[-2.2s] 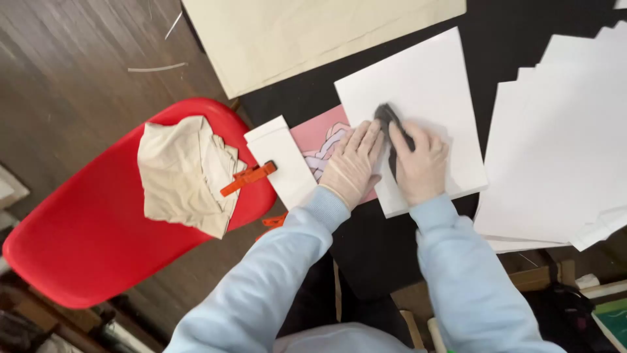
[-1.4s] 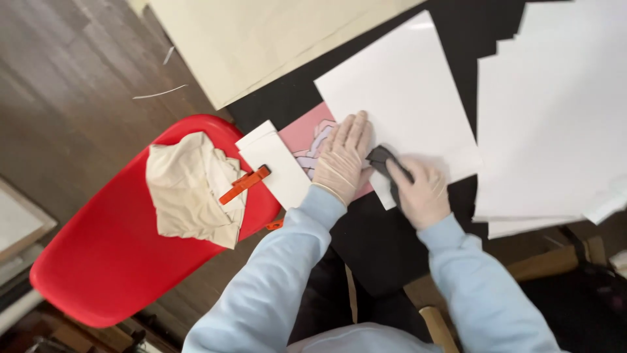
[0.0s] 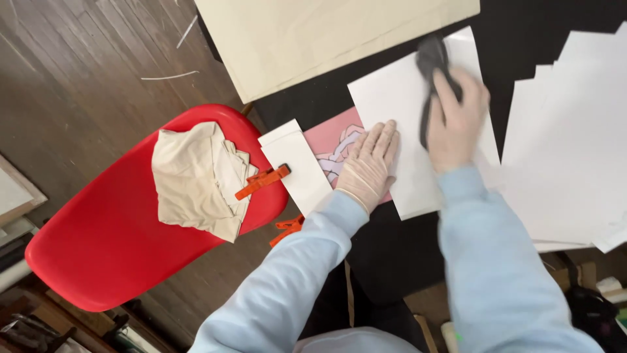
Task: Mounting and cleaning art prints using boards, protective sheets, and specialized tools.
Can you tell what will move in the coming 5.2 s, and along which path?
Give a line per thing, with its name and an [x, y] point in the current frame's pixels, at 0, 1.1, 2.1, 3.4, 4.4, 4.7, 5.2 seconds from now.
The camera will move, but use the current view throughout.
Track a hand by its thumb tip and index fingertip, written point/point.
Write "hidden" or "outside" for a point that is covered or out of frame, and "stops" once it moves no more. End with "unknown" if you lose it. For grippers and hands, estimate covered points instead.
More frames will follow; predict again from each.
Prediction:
dark gray cloth: [434, 71] [427, 138] [446, 149] [464, 131] [440, 272] stops
glossy white protective sheet: [423, 122] [423, 122] [423, 122] [423, 122] [423, 122] [420, 123] [502, 139]
left hand: [393, 179]/[396, 131] [390, 180]/[393, 130] [392, 182]/[395, 130] [391, 178]/[396, 127] [376, 164]/[389, 125] [378, 172]/[383, 126] [386, 165]/[383, 125]
right hand: [437, 99]/[435, 74] [415, 162]/[408, 145] [441, 157]/[447, 149] [436, 157]/[436, 137] [444, 213]/[478, 188] [446, 181]/[492, 151] [573, 202]/[590, 183]

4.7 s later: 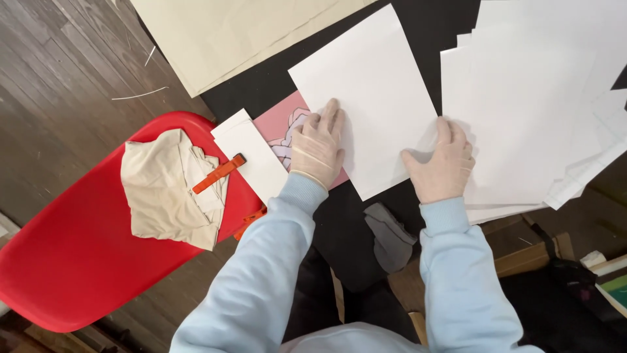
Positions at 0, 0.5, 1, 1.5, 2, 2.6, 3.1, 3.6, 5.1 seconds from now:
glossy white protective sheet: [370, 101] [451, 108] [512, 97] stops
orange spring clamp: [220, 173] [220, 173] [220, 173] [220, 173] [237, 162] [192, 174] outside outside outside
orange spring clamp: [251, 222] [251, 222] [251, 222] [251, 222] [251, 222] [251, 222] [251, 222] [251, 222] outside
left hand: [339, 154]/[337, 108] [345, 146]/[335, 107] [340, 144]/[335, 116] [325, 141]/[323, 118] [232, 176]/[224, 161] [196, 186]/[188, 177] [407, 17]/outside [276, 194]/[243, 177] outside
right hand: [404, 155]/[442, 120] [521, 158]/[534, 138] [481, 165]/[489, 147] [333, 162]/[329, 139] [333, 162]/[324, 136] [337, 159]/[326, 133] [321, 152]/[321, 141] [331, 154]/[320, 132] [328, 159]/[323, 136]

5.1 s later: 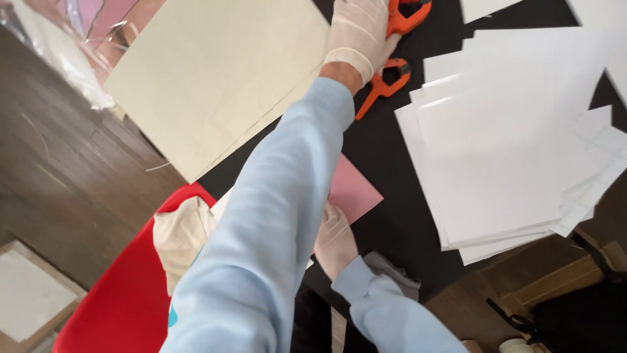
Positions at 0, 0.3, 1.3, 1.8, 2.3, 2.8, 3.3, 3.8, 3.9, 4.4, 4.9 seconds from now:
dark gray cloth: [394, 275] [394, 275] [394, 275] hidden hidden hidden [378, 268] [453, 239] [451, 240] [449, 252] [433, 256]
pink art print with two figures: [350, 191] [350, 191] [350, 191] [350, 191] [350, 191] [350, 191] [350, 191] [350, 191] [350, 191] [350, 191] [289, 197]
orange spring clamp: [407, 15] [390, 33] stops
white board strips: [221, 204] [221, 204] [262, 231] [266, 229] [253, 239] [224, 261] [320, 297] [369, 276] [369, 279] [362, 258] [348, 273]
right hand: [318, 226]/[313, 205] [321, 227]/[310, 205] [309, 221]/[298, 203] [315, 217]/[304, 198] [320, 216]/[307, 196] [323, 216]/[309, 196] [381, 291]/[393, 255] [454, 258]/[466, 226] [454, 257]/[464, 225] [453, 267]/[462, 236] [333, 253]/[332, 227]

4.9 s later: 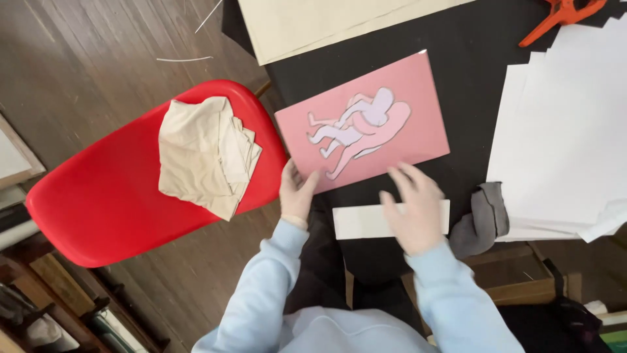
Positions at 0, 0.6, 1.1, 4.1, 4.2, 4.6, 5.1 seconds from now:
pink art print with two figures: [364, 122] [352, 121] [357, 90] hidden [503, 100] [495, 86] [497, 83]
white release liner with grid pattern: hidden hidden [310, 118] [364, 116] [361, 116] [360, 111] [363, 109]
left hand: [312, 173]/[295, 156] [314, 164]/[305, 153] [308, 147]/[334, 154] [428, 119]/[422, 122] [420, 118]/[415, 120] [411, 112]/[404, 117] [402, 113]/[402, 104]
right hand: [385, 195]/[393, 168] [318, 168]/[326, 146] [333, 166]/[346, 155] unknown

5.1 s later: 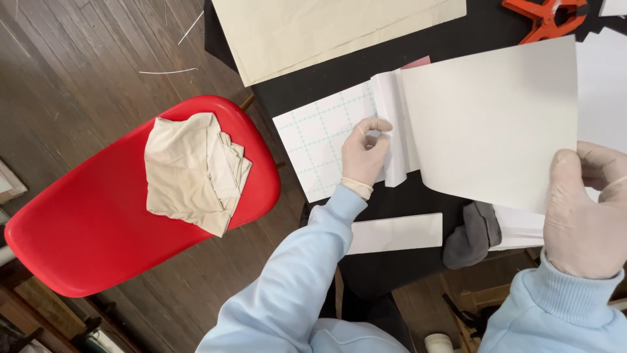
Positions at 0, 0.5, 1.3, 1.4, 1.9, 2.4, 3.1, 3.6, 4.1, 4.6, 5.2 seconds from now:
pink art print with two figures: [492, 126] [495, 128] [492, 124] [494, 123] [489, 124] [489, 116] [496, 115] [497, 113] stops
white release liner with grid pattern: [343, 135] [349, 138] [352, 138] [352, 140] [344, 145] [341, 141] [343, 136] [337, 143] stops
left hand: [386, 139]/[386, 129] [386, 133]/[373, 116] [368, 140]/[360, 146] [359, 143]/[350, 151] [328, 153]/[322, 156] [338, 139]/[321, 132] [325, 140]/[317, 149] [309, 147]/[303, 152] [304, 151]/[300, 152] [310, 152]/[295, 122] [313, 141]/[292, 110]
right hand: [566, 153]/[572, 149] [566, 156]/[573, 153] [563, 152]/[568, 147] [564, 153]/[569, 147] [558, 153]/[565, 146] [568, 144]/[574, 140] [573, 146]/[579, 141] [571, 142]/[579, 138] [569, 136]/[576, 132] stops

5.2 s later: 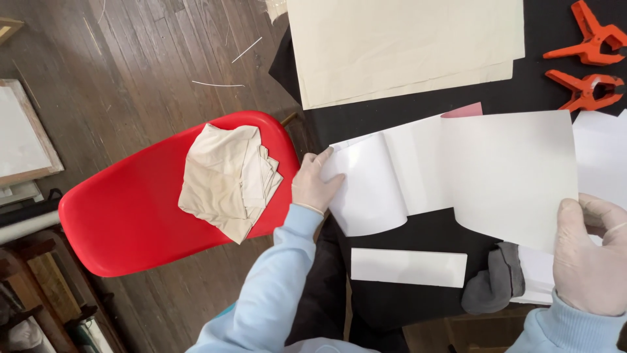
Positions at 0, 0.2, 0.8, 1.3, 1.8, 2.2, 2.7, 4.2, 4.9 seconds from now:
white release liner with grid pattern: [364, 185] [364, 186] [365, 191] [362, 191] [355, 193] [350, 201] [342, 215] [337, 212] [325, 213]
left hand: [341, 176]/[327, 146] [338, 177]/[332, 154] [338, 184]/[349, 167] [346, 179]/[335, 171] [335, 177]/[325, 172] [329, 182]/[326, 168] [315, 199]/[332, 165] [331, 191]/[321, 167] [319, 200]/[322, 166]

